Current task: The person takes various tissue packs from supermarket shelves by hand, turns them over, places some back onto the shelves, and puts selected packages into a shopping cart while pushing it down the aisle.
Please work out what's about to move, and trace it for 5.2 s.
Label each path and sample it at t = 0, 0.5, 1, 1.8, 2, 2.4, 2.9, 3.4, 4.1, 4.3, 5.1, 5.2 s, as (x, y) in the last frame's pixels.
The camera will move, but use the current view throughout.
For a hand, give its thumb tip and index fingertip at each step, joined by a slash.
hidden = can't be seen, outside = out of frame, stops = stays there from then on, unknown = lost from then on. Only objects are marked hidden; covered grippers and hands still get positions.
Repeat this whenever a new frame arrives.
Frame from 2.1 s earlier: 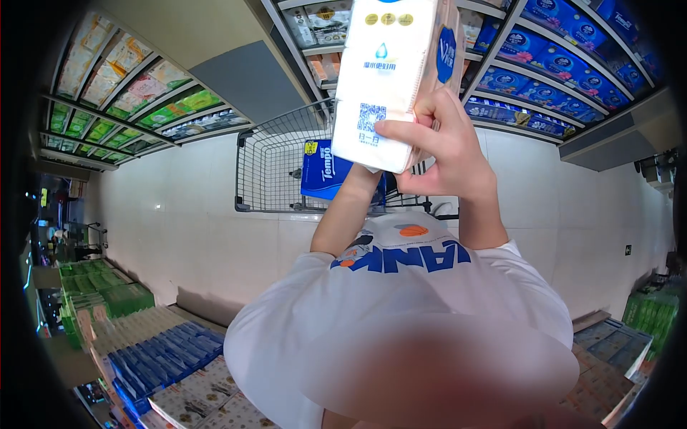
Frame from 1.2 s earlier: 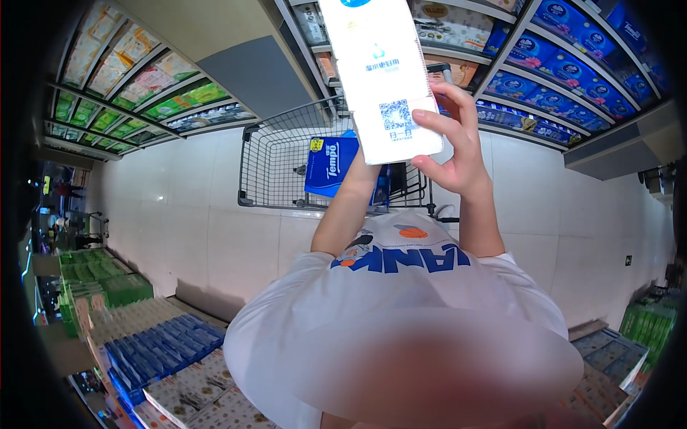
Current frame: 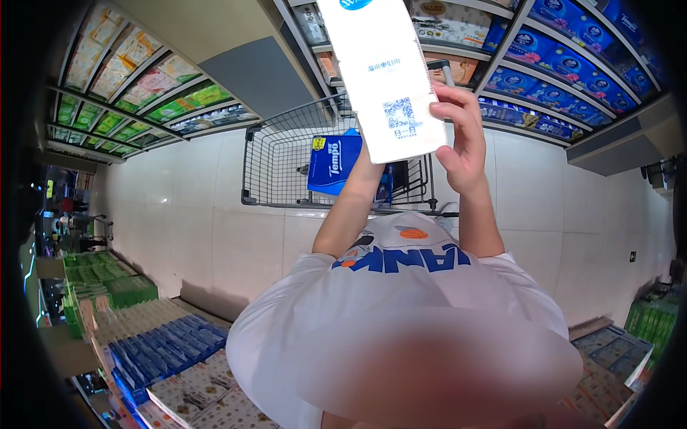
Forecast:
peach Wider tissue pack: (384, 73) (382, 76) (411, 63) (398, 67) (378, 77) (317, 152) (296, 178) stops
pink WeiJia tissue pack: hidden hidden hidden hidden hidden hidden outside outside outside outside (342, 16) (349, 16)
left hand: (373, 90)/(403, 72) (342, 95)/(356, 81) (336, 88)/(345, 76) (324, 96)/(335, 82) (312, 117)/(326, 106) (297, 177)/(311, 171) (369, 206)/(363, 205) (361, 199)/(358, 199) (367, 172)/(367, 172) (361, 169)/(361, 164) (314, 72)/(334, 69) (304, 48)/(330, 44)
right hand: (432, 146)/(429, 105) (441, 101)/(430, 93) (471, 79)/(486, 60) (456, 80)/(470, 58) (450, 85)/(450, 66) (454, 173)/(464, 144) (456, 176)/(469, 151) (455, 139)/(462, 123) unknown

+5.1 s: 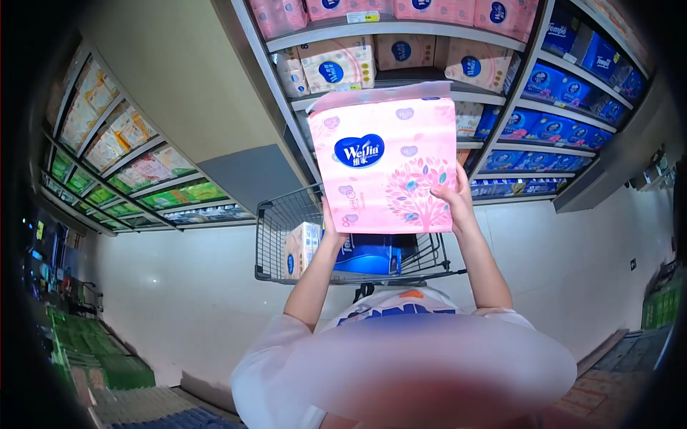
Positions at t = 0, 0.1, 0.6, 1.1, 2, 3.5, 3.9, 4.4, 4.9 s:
pink WeiJia tissue pack: (386, 164) (400, 171) (501, 205) (478, 239) (430, 232) (384, 252) (355, 280) (334, 261) (347, 246)
left hand: (336, 200)/(354, 195) (329, 179)/(352, 172) (398, 227)/(386, 190) (400, 285)/(386, 241) (369, 264)/(361, 234) (346, 262)/(335, 228) (322, 269)/(315, 235) (308, 273)/(297, 229) (309, 266)/(302, 226)
right hand: (432, 187)/(448, 158) (442, 187)/(447, 165) (519, 210)/(507, 176) (497, 265)/(495, 233) (496, 251)/(496, 225) (477, 253)/(468, 232) (440, 272)/(438, 234) (419, 266)/(419, 236) (415, 268)/(421, 238)

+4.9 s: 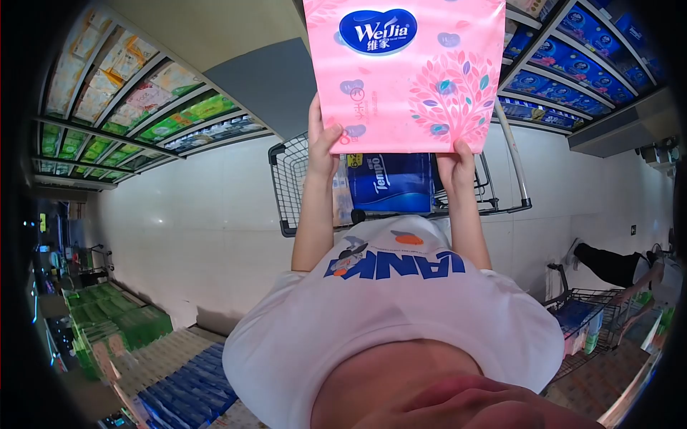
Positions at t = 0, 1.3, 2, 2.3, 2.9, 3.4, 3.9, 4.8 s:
pink WeiJia tissue pack: (405, 71) (377, 103) (410, 87) (400, 71) (389, 83) (357, 86) (389, 87) (392, 73)
left hand: (340, 125)/(329, 90) (358, 135)/(360, 103) (315, 79)/(349, 66) (317, 74)/(357, 66) (327, 97)/(356, 81) (354, 111)/(394, 102) (345, 99)/(377, 89) (351, 92)/(381, 86)
right hand: (457, 138)/(458, 113) (390, 180)/(405, 121) (487, 65)/(479, 48) (485, 47)/(472, 30) (496, 35)/(477, 17) (385, 80)/(376, 50) (412, 106)/(431, 106) (430, 95)/(425, 28)

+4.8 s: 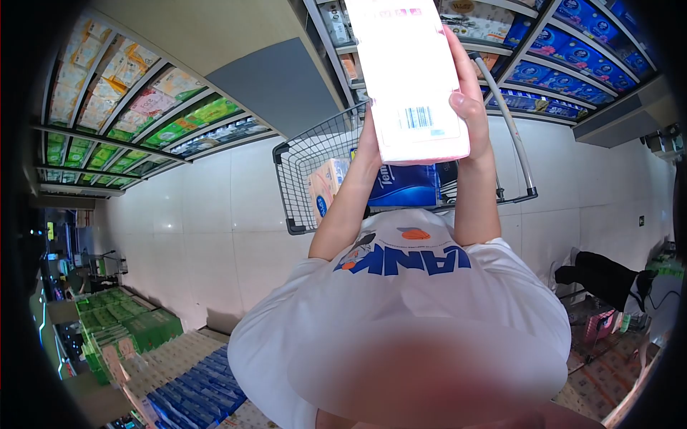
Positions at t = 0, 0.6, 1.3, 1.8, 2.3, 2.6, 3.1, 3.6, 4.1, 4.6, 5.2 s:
pink WeiJia tissue pack: (410, 75) (393, 82) (385, 85) (379, 83) (413, 97) (410, 102) (381, 83) (386, 82) (412, 108) (401, 91) (403, 85)
left hand: (367, 94)/(395, 86) (369, 98)/(394, 94) (367, 100)/(391, 97) (358, 104)/(380, 101) (374, 108)/(395, 109) (360, 110)/(386, 110) (303, 106)/(328, 99) (315, 114)/(331, 104) (344, 135)/(336, 110) (332, 100)/(346, 96) (330, 104)/(335, 83)
right hand: (455, 101)/(443, 30) (447, 108)/(427, 35) (456, 69)/(433, 75) (410, 70)/(385, 74) (417, 84)/(387, 79) (427, 87)/(398, 80) (448, 61)/(440, 55) (462, 75)/(462, 56) (487, 100)/(485, 83) (469, 74)/(464, 64) (488, 76)/(476, 59)

